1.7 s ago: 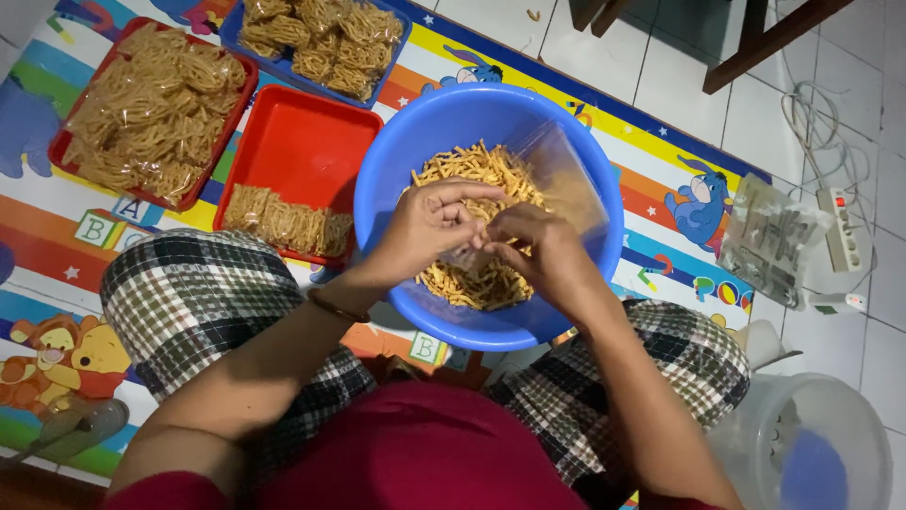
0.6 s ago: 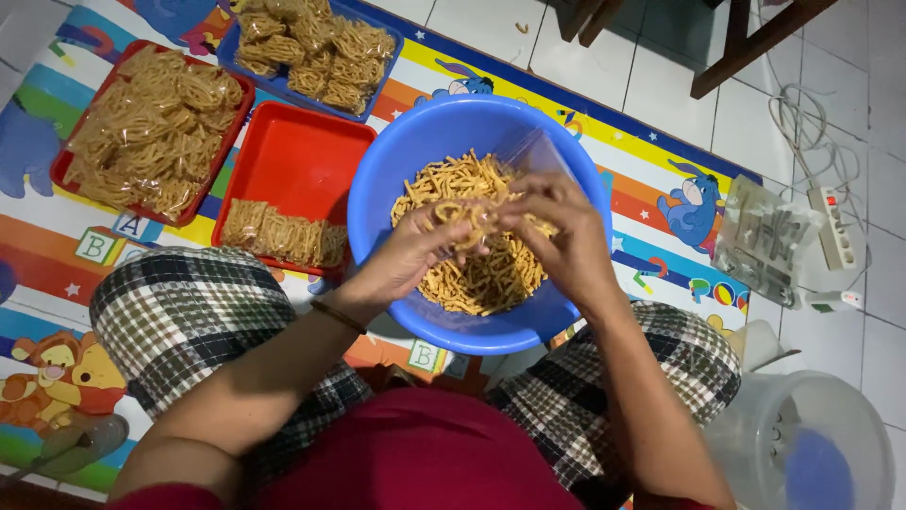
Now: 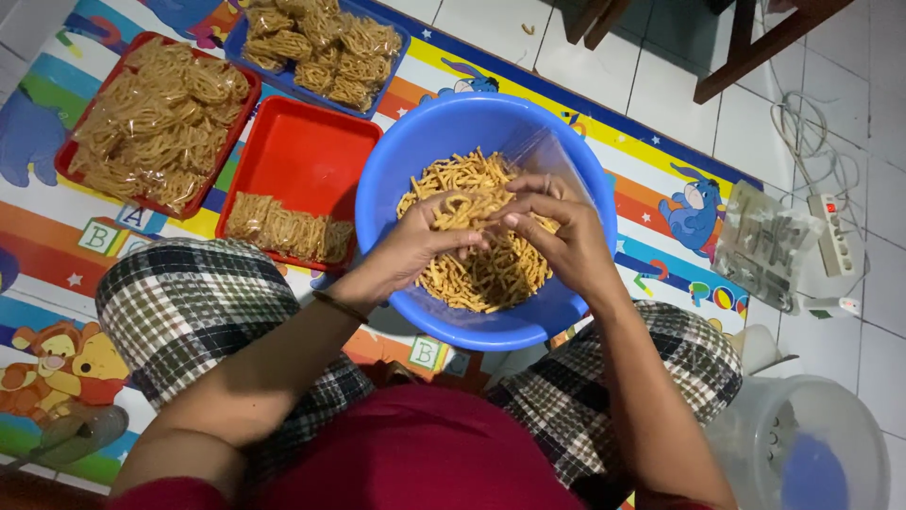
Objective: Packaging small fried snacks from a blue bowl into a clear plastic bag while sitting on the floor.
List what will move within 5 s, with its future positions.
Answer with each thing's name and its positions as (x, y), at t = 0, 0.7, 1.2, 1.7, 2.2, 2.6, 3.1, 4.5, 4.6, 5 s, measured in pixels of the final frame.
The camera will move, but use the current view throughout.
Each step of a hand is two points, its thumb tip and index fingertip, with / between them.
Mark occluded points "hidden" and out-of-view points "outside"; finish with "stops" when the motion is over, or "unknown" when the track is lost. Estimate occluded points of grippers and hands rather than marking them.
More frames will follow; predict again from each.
clear plastic bag of snack sticks: (467, 214) (470, 215) (474, 219) (462, 200) (458, 196) (474, 206) (478, 212) (453, 189) stops
fried snack stick: hidden hidden hidden hidden (509, 205) (545, 196) (551, 173) hidden hidden hidden
left hand: (476, 239)/(481, 201) (467, 225)/(476, 198) (445, 197)/(465, 189) (443, 209)/(452, 183) (445, 218)/(442, 170) (456, 233)/(457, 187) (465, 237)/(467, 192) (442, 207)/(443, 171) stops
right hand: (503, 220)/(496, 213) (510, 209)/(501, 201) (540, 201)/(527, 197) (485, 241)/(489, 230) (521, 226)/(520, 213) (553, 196)/(554, 185) (564, 179)/(565, 169) (491, 223)/(490, 204) (486, 220)/(483, 210) (569, 170)/(583, 160)

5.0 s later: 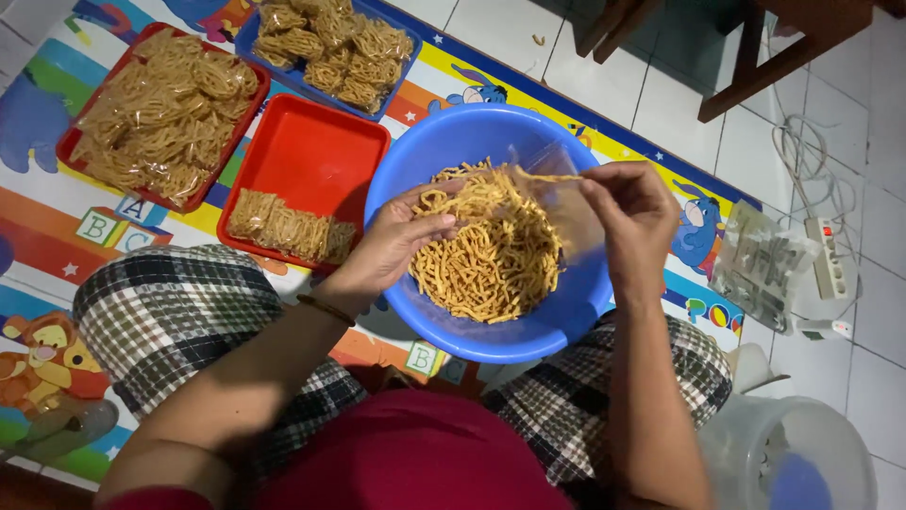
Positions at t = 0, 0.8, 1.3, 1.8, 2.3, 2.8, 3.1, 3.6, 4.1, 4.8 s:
clear plastic bag of snack sticks: (464, 198) (476, 222) (464, 206) (460, 199) (457, 195) (474, 214) (471, 222) (458, 189) (458, 196) (482, 218)
long fried snack stick: (548, 177) (499, 203) hidden hidden hidden hidden hidden hidden hidden hidden
fried snack stick: hidden hidden hidden hidden hidden hidden hidden hidden (507, 219) (537, 218)
left hand: (454, 221)/(456, 182) (473, 240)/(480, 204) (457, 218)/(465, 188) (453, 214)/(455, 183) (452, 215)/(450, 178) (465, 235)/(467, 192) (468, 242)/(472, 200) (451, 218)/(451, 176) (452, 218)/(450, 181) (467, 243)/(472, 199)
right hand: (580, 183)/(595, 174) (514, 208)/(520, 195) (545, 187)/(550, 171) (479, 243)/(483, 235) (489, 249)/(487, 239) (535, 199)/(542, 189) (501, 211)/(508, 200) (475, 261)/(477, 243) (527, 228)/(531, 220) (553, 224)/(554, 205)

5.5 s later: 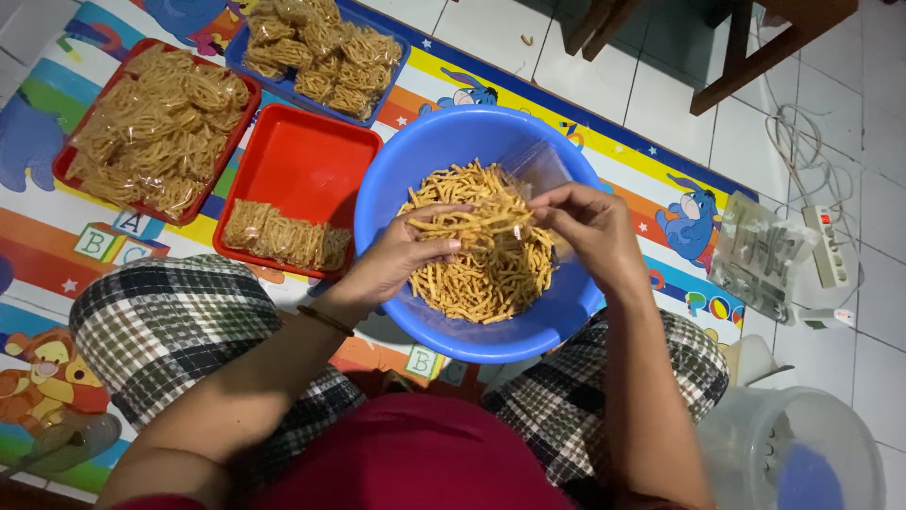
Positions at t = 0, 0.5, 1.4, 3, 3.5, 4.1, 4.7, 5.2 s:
clear plastic bag of snack sticks: (473, 225) (467, 226) (458, 225) (471, 211) (463, 207) (455, 209) (452, 223) (466, 217)
left hand: (459, 246)/(465, 205) (460, 249)/(463, 210) (458, 240)/(464, 218) (460, 230)/(465, 199) (453, 229)/(459, 200) (448, 235)/(458, 194) (456, 241)/(463, 199) (409, 188)/(465, 206)
right hand: (532, 212)/(530, 203) (515, 210)/(514, 197) (487, 217)/(498, 204) (772, 378)/(778, 357) unknown

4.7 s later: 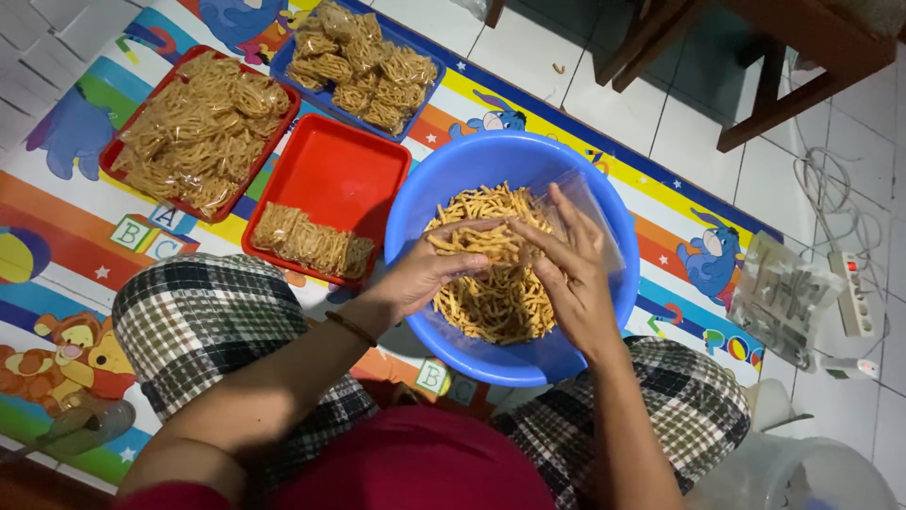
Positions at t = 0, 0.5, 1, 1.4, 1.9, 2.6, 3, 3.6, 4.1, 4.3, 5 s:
clear plastic bag of snack sticks: (484, 244) (497, 239) (489, 223) (480, 213) (485, 218) (490, 226) (487, 245) (494, 230) (494, 234) (495, 233) (486, 223)
curved fried snack stick: hidden hidden hidden hidden hidden hidden hidden (586, 210) (533, 216) (546, 208) (512, 210)
left hand: (486, 261)/(496, 221) (445, 206)/(494, 228) (450, 208)/(470, 192) (438, 197)/(463, 184) (459, 219)/(469, 198) (471, 244)/(476, 205) (484, 257)/(493, 219) (476, 247)/(486, 212) (482, 251)/(490, 213) (481, 252)/(489, 214) (475, 237)/(480, 203)
right hand: (540, 256)/(513, 221) (532, 246)/(521, 240) (554, 242)/(553, 227) (502, 244)/(500, 222) (500, 255)/(499, 247) (552, 236)/(556, 223) (531, 240)/(546, 216) (595, 201)/(614, 181) (549, 221)/(549, 211) (558, 219)/(565, 209) (533, 225)/(546, 205)

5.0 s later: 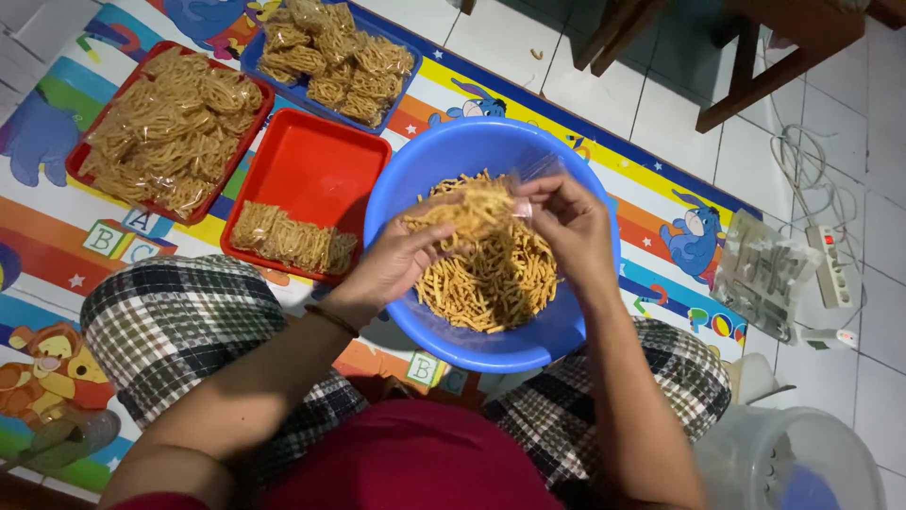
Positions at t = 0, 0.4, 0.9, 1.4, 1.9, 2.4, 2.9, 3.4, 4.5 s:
clear plastic bag of snack sticks: (464, 214) (459, 222) (463, 221) (465, 236) (434, 195) (451, 202) (458, 211) (465, 228) (448, 206)
curved fried snack stick: (490, 200) (484, 204) (492, 208) (482, 223) hidden hidden hidden hidden hidden
fried snack stick: hidden hidden hidden hidden hidden hidden (544, 192) (493, 216) hidden
left hand: (454, 229)/(458, 193) (452, 231)/(459, 199) (454, 236)/(463, 193) (468, 252)/(480, 205) (427, 207)/(430, 172) (448, 224)/(446, 182) (461, 239)/(459, 185) (466, 256)/(468, 207) (439, 206)/(444, 182)
right hand: (512, 213)/(524, 192) (501, 219)/(516, 186) (520, 218)/(529, 185) (507, 229)/(517, 194) (519, 202)/(520, 184) (452, 276)/(449, 272) (558, 206)/(545, 189) (511, 220)/(517, 205) (494, 224)/(498, 217)

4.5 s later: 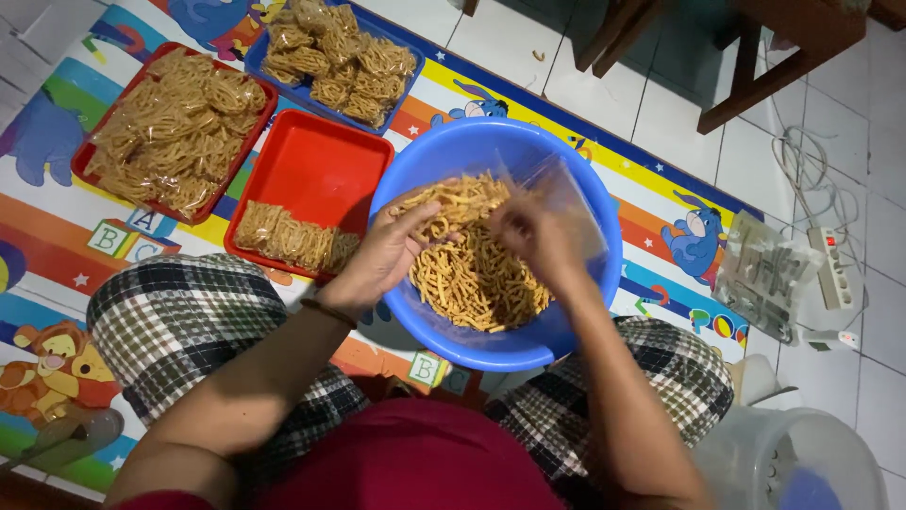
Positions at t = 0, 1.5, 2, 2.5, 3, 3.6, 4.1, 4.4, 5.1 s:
clear plastic bag of snack sticks: (450, 204) (465, 224) (463, 220) (461, 215) (455, 218) (451, 206) stops
left hand: (441, 204)/(446, 181) (469, 250)/(470, 200) (464, 245)/(465, 200) (451, 224)/(452, 193) (457, 231)/(458, 195) (440, 213)/(441, 186) (424, 185)/(450, 170) (435, 200)/(448, 179) (459, 228)/(459, 179)
right hand: (496, 222)/(499, 215) (512, 211)/(522, 194) (505, 201)/(515, 194) (507, 232)/(520, 182) (499, 222)/(502, 218) (507, 222)/(498, 209) (443, 289)/(445, 294) (442, 287)/(443, 289) (581, 191)/(582, 179)

